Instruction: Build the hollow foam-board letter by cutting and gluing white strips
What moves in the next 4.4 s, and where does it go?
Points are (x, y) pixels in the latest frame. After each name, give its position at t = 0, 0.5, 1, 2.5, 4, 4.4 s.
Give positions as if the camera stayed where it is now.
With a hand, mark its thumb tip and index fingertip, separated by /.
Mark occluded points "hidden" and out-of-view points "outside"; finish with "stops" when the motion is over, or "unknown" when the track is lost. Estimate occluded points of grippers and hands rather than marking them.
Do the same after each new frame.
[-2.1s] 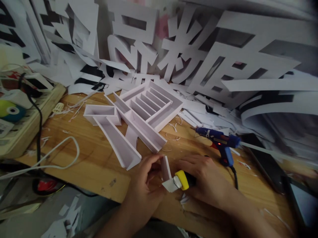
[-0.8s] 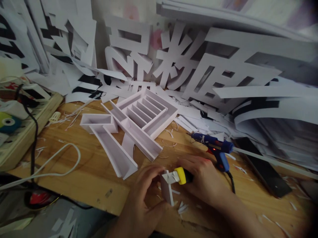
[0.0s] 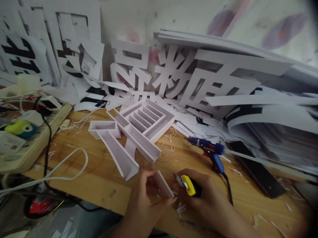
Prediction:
yellow and black utility knife: (191, 187) (199, 194) (186, 192) (191, 160) (187, 178) (187, 178)
small white foam-board piece: (163, 185) (175, 200) (167, 201) (160, 190) (127, 161) (128, 163)
left hand: (172, 195)/(158, 173) (169, 214)/(163, 206) (172, 230)/(164, 183) (166, 214)/(155, 176) (120, 154)/(126, 147) (119, 156)/(126, 150)
right hand: (178, 188)/(173, 185) (181, 197)/(178, 198) (185, 196)/(178, 189) (186, 162)/(187, 147) (135, 172)/(130, 173) (137, 172)/(131, 173)

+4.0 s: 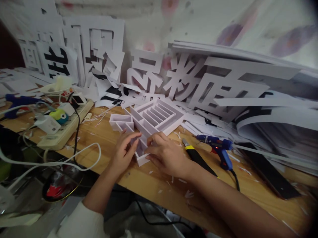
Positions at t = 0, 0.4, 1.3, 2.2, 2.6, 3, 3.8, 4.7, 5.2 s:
left hand: (137, 141)/(142, 135) (136, 142)/(142, 137) (135, 149)/(129, 135) (134, 151)/(137, 142) (136, 155)/(139, 145) (138, 156)/(139, 144) (138, 143)/(141, 138) (147, 156)/(146, 136) (145, 158)/(147, 140)
right hand: (149, 156)/(145, 156) (151, 156)/(146, 156) (151, 144)/(153, 142) (151, 157)/(148, 158) (153, 155)/(147, 157) (153, 155)/(148, 160) (152, 155)/(148, 162) (150, 154)/(145, 160) (159, 159)/(144, 158)

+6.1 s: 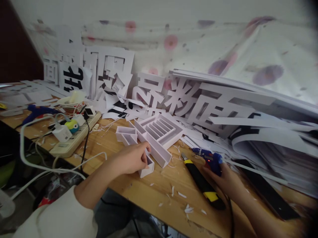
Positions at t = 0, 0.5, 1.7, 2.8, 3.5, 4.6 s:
small white foam-board piece: (149, 157) (146, 159) (143, 169) (141, 169) (141, 169) (143, 173)
blue hot glue gun: (211, 159) (208, 155) (185, 180) (183, 174) (186, 173) (196, 172)
left hand: (146, 166)/(150, 155) (142, 165)/(147, 154) (132, 173)/(138, 172) (131, 174)/(135, 175) (131, 173)/(135, 175) (136, 169)/(126, 163)
right hand: (203, 166)/(210, 168) (197, 163)/(193, 167) (179, 192)/(172, 180) (178, 184)/(174, 175) (180, 183)/(175, 174) (188, 181)/(187, 187)

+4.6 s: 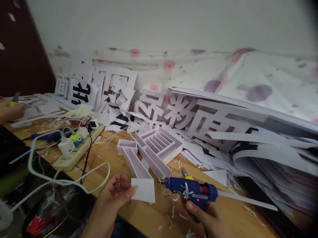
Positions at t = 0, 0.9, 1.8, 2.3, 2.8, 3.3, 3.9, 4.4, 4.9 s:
small white foam-board piece: (143, 190) (143, 186) (132, 173) (126, 169) (124, 170) (123, 169) stops
blue hot glue gun: (193, 190) (192, 192) (172, 211) (159, 218) (160, 215) (160, 216) (159, 218) (159, 218) (157, 215)
left hand: (136, 185)/(126, 179) (137, 183)/(126, 177) (124, 173)/(115, 171) (119, 170)/(111, 171) (118, 171)/(108, 171) (117, 170)/(107, 171) (118, 171)/(107, 172) (117, 171)/(107, 172) (115, 170)/(106, 172)
right hand: (187, 200)/(187, 206) (186, 201)/(182, 195) (175, 215)/(170, 208) (167, 219)/(164, 215) (168, 217)/(164, 213) (168, 214)/(164, 214) (167, 214)/(166, 217) (167, 214)/(165, 218) (168, 216)/(166, 220)

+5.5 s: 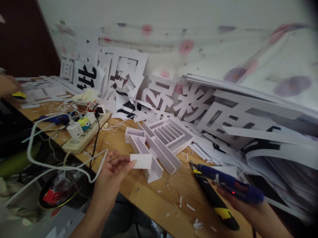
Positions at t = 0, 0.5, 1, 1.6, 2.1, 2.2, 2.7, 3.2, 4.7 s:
small white foam-board piece: (141, 161) (152, 167) (157, 165) (157, 164) (157, 165) (157, 167) (158, 167) stops
blue hot glue gun: (230, 183) (237, 185) (245, 187) stops
left hand: (134, 160)/(119, 154) (147, 172)/(142, 154) (153, 173)/(158, 156) (154, 172)/(158, 157) (154, 173)/(156, 163) (155, 174)/(157, 164) stops

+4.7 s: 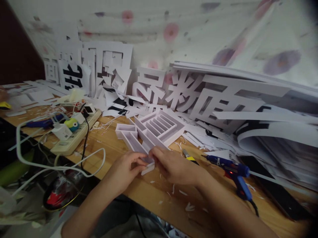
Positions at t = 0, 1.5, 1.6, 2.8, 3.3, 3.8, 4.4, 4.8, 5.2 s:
left hand: (144, 166)/(148, 158) (145, 163)/(144, 154) (145, 165)/(144, 155) (145, 156)/(145, 146) (142, 168)/(142, 157) (141, 168)/(141, 156) (139, 171)/(144, 154) (140, 170)/(144, 154) (139, 168)/(144, 153)
right hand: (161, 165)/(150, 162) (155, 162)/(157, 163) (156, 163)/(158, 164) (156, 163)/(157, 165) (156, 163)/(157, 164) (155, 163)/(155, 162) stops

